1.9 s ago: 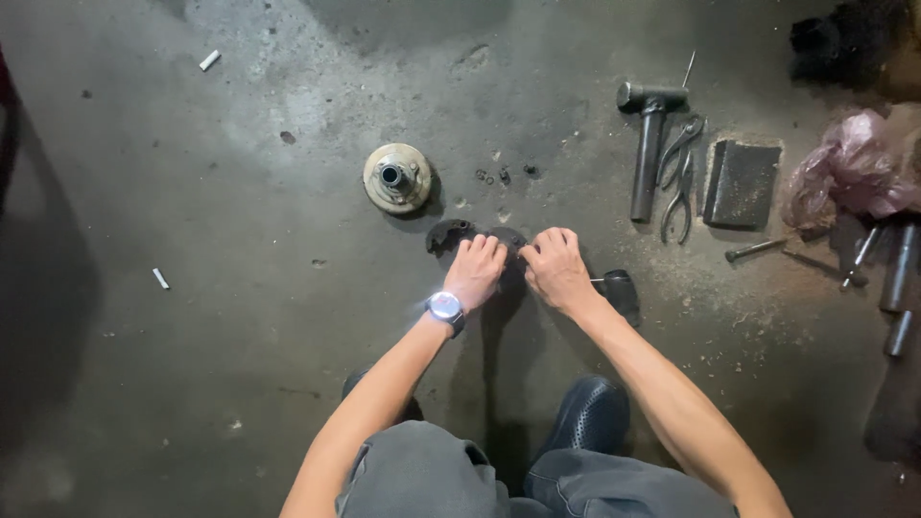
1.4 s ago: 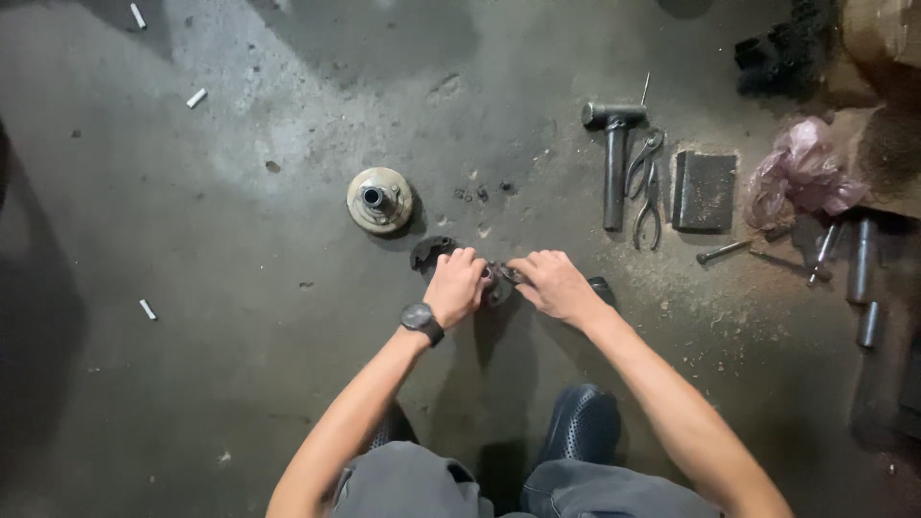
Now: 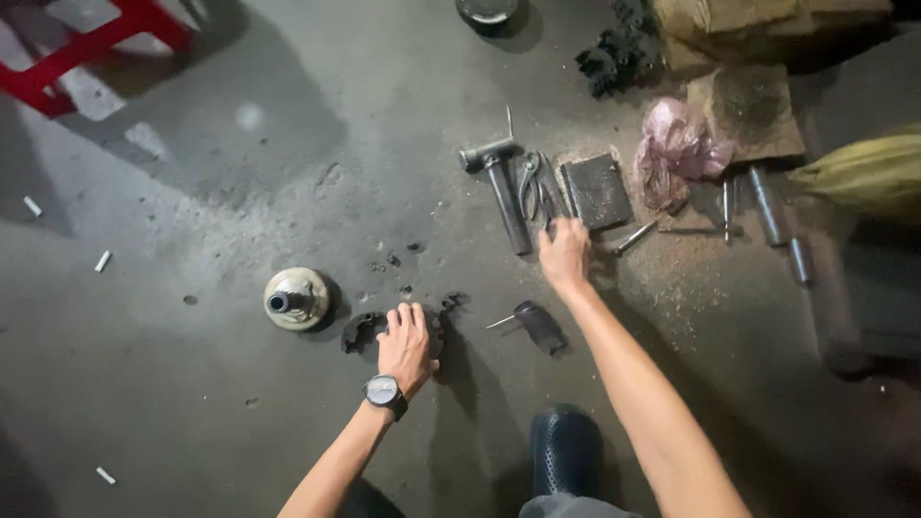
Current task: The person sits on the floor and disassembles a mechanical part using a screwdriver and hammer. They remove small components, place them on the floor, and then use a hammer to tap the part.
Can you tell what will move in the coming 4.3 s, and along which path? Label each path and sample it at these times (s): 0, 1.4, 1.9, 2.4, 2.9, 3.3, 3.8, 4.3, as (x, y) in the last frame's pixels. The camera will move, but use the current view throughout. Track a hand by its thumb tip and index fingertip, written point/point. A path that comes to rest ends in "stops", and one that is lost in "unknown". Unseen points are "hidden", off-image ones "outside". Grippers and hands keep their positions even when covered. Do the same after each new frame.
round metal clutch plate with hub: (423, 334) (443, 315) (411, 341) (423, 346) (461, 255) (480, 255) stops
black curved clutch shoe: (452, 302) (480, 292) (464, 306) (464, 306) (464, 306) (466, 299) (419, 339) (317, 364)
needle-nose pliers: (547, 210) hidden (551, 252) (574, 277) stops
left hand: (434, 366)/(414, 305) (460, 342)/(423, 287) (411, 344)/(399, 308) (392, 334)/(432, 327) (385, 355)/(400, 350) (412, 343)/(423, 339) (407, 344)/(413, 332) (302, 360)/(309, 347)
right hand: (537, 234)/(549, 225) (479, 315)/(483, 309) (522, 296)/(527, 274) (435, 355)/(434, 332) (461, 301)/(463, 275) (477, 308)/(480, 287) (446, 338)/(438, 339) (448, 315)/(448, 306)

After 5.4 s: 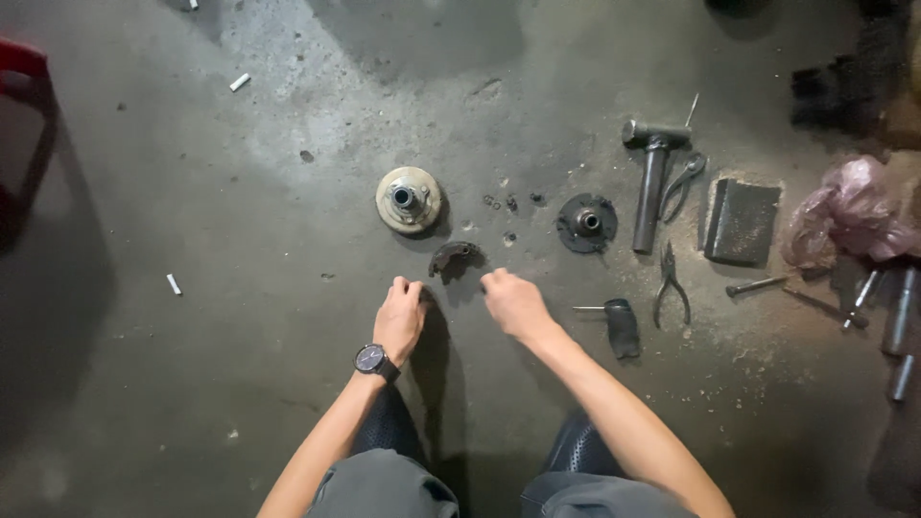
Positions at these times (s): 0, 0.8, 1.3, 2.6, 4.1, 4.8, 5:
round metal clutch plate with hub: (587, 223) (587, 223) (587, 223) (587, 223) (491, 295) stops
left hand: (423, 304)/(420, 286) (440, 254)/(439, 241) (434, 277)/(434, 264) (557, 232)/(568, 211) (485, 314)/(484, 304) (485, 312)/(486, 302) (486, 310)/(493, 296)
right hand: (492, 295)/(492, 285) (514, 272)/(503, 254) (469, 283)/(473, 282) (732, 165)/(741, 146) (507, 331)/(507, 326) (509, 331)/(510, 321) (510, 327)/(515, 307)

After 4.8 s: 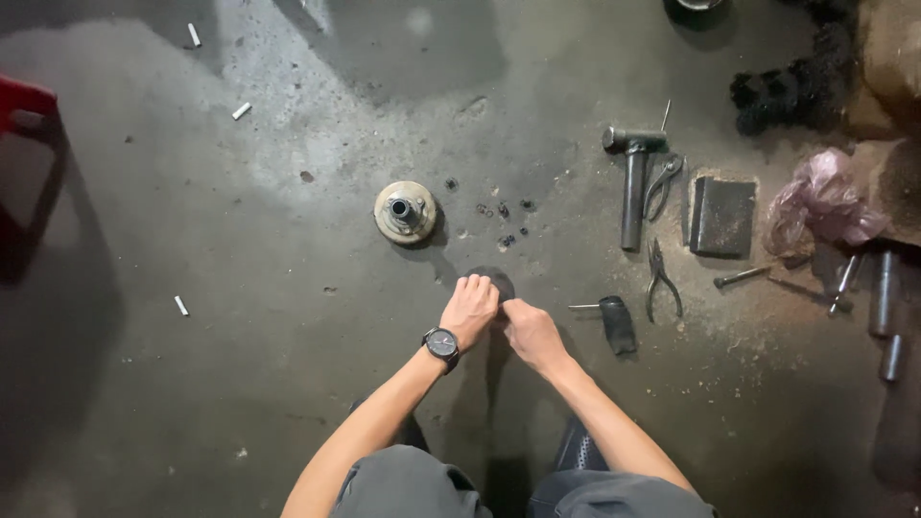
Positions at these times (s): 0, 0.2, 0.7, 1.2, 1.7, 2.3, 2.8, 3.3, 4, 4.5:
round metal clutch plate with hub: (491, 288) (491, 283) (492, 284) (488, 269) (488, 271) (473, 277) (494, 306) (511, 305) (523, 307) (545, 303)
left hand: (484, 305)/(485, 296) (486, 302)/(492, 289) (489, 298)/(488, 286) (483, 286)/(488, 267) (482, 288)/(482, 273) (421, 290)/(417, 278) (492, 348)/(498, 268) (514, 315)/(511, 276) (535, 319)/(520, 274) (558, 319)/(545, 272)
right hand: (508, 321)/(509, 312) (509, 317)/(513, 298) (512, 312)/(511, 309) (507, 300)/(510, 280) (504, 289)/(506, 284) (476, 290)/(479, 273) (514, 319)/(512, 307) (630, 299)/(622, 295) (781, 273)/(783, 270) (753, 255)/(760, 259)

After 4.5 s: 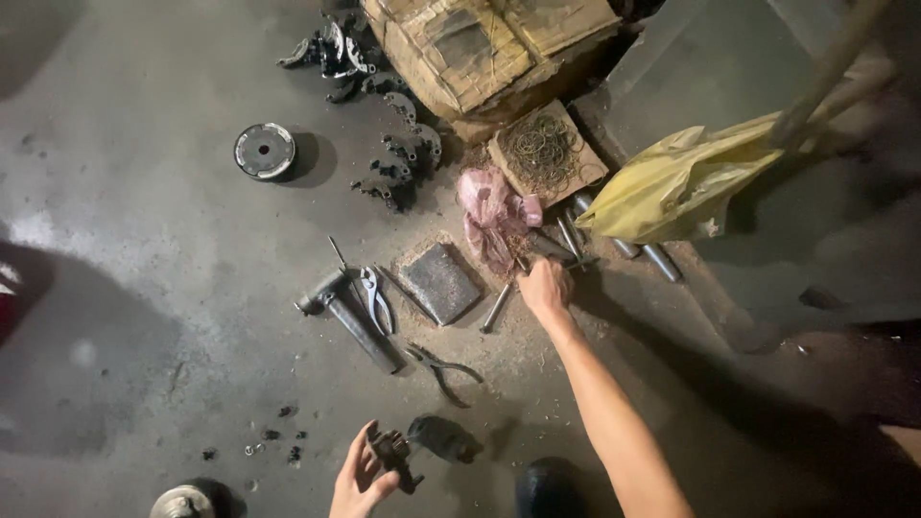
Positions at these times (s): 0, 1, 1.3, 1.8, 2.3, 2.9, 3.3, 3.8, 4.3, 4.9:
round metal clutch plate with hub: (390, 456) (325, 384) (384, 344) (410, 351) (424, 348) (470, 345) (427, 344) (432, 333) stops
metal hammer: (347, 318) (347, 318) (347, 318) (347, 318) (347, 318) (335, 342) (452, 338) (468, 323) (448, 335) (448, 333)
small dark metal sleeve: hidden (486, 339) (446, 334) (436, 346) hidden hidden hidden hidden hidden hidden
left hand: (393, 475)/(372, 427) (355, 413)/(316, 335) (408, 369)/(370, 309) (425, 382)/(389, 320) (404, 366)/(401, 364) (465, 373)/(459, 373) (414, 355)/(410, 362) (418, 339)/(405, 344) (415, 336)/(404, 341) (418, 334)/(411, 346)
right hand: (520, 273)/(531, 269) (495, 354)/(489, 346) (450, 348)/(442, 338) (442, 350)/(433, 337) (432, 329)/(427, 320) (343, 349)/(347, 340) (438, 355)/(438, 332) (463, 319)/(467, 319) (458, 332)/(471, 331) (457, 330)/(467, 323)

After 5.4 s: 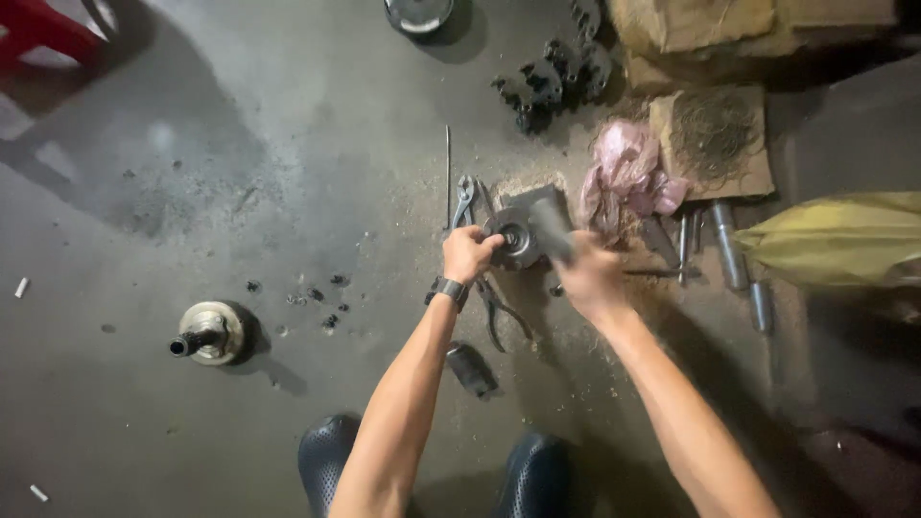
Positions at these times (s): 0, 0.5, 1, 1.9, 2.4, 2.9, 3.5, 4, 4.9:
round metal clutch plate with hub: (512, 239) (525, 241) (521, 234) (512, 248) (511, 235) (503, 270) (510, 244) (514, 247) (520, 244)
metal hammer: (563, 246) (588, 243) (642, 226) (613, 344) (613, 344) (613, 344) (612, 347) (669, 292) (580, 267)
small dark metal sleeve: hidden hidden hidden hidden (539, 265) (529, 285) hidden hidden hidden
left hand: (501, 239)/(485, 247) (507, 237)/(493, 244) (505, 232)/(489, 237) (492, 251)/(481, 264) (488, 240)/(491, 250) (483, 259)/(483, 259) (496, 245)/(483, 240) (500, 242)/(484, 241) (507, 240)/(490, 236)
right hand: (554, 254)/(571, 244) (567, 243)/(582, 248) (593, 227)/(584, 248) (548, 251)/(545, 220) (534, 272)/(540, 255) (525, 293)/(522, 282) (589, 343)/(614, 324) (649, 279)/(633, 278) (567, 270)/(576, 267)

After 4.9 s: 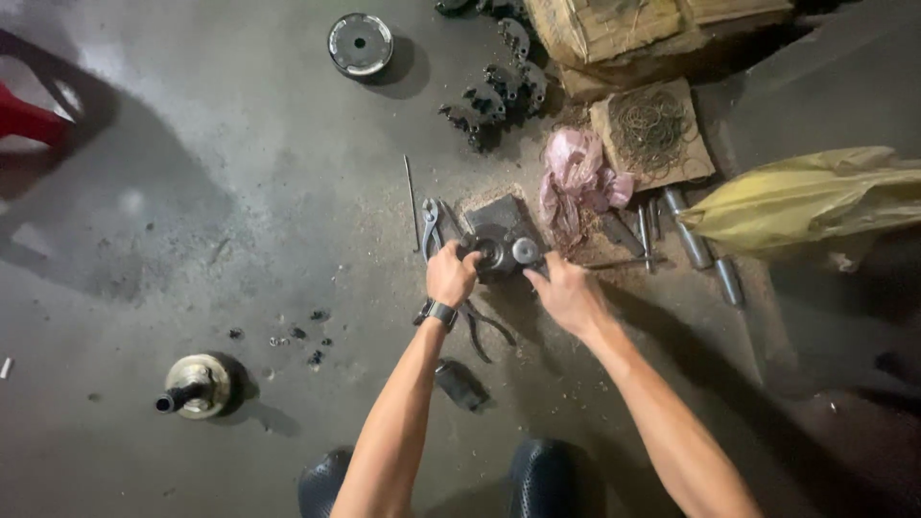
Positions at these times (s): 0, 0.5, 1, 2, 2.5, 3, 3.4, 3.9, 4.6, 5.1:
round metal clutch plate with hub: (492, 253) (493, 253) (491, 252) (490, 261) (478, 253) (469, 256) (489, 248) (473, 299) (483, 260) (485, 269)
metal hammer: (537, 263) (518, 267) (514, 251) (539, 254) (586, 341) (560, 349) (560, 349) (560, 349) (583, 351) (622, 279)
small dark metal sleeve: hidden hidden hidden hidden hidden (513, 256) (515, 275) (496, 295) hidden hidden
left hand: (478, 251)/(463, 250) (480, 252)/(463, 254) (480, 249)/(463, 250) (476, 255)/(458, 261) (462, 254)/(461, 268) (447, 271)/(454, 275) (465, 261)/(471, 266) (457, 283)/(460, 286) (464, 262)/(454, 274) (469, 266)/(454, 273)
right hand: (536, 271)/(545, 267) (519, 262)/(537, 252) (520, 248)/(535, 238) (534, 251)/(537, 262) (573, 340)/(590, 321) (504, 262)/(503, 245) (509, 285)/(513, 271) (503, 298)/(495, 284) (578, 362)/(595, 341) (596, 283)/(581, 268)

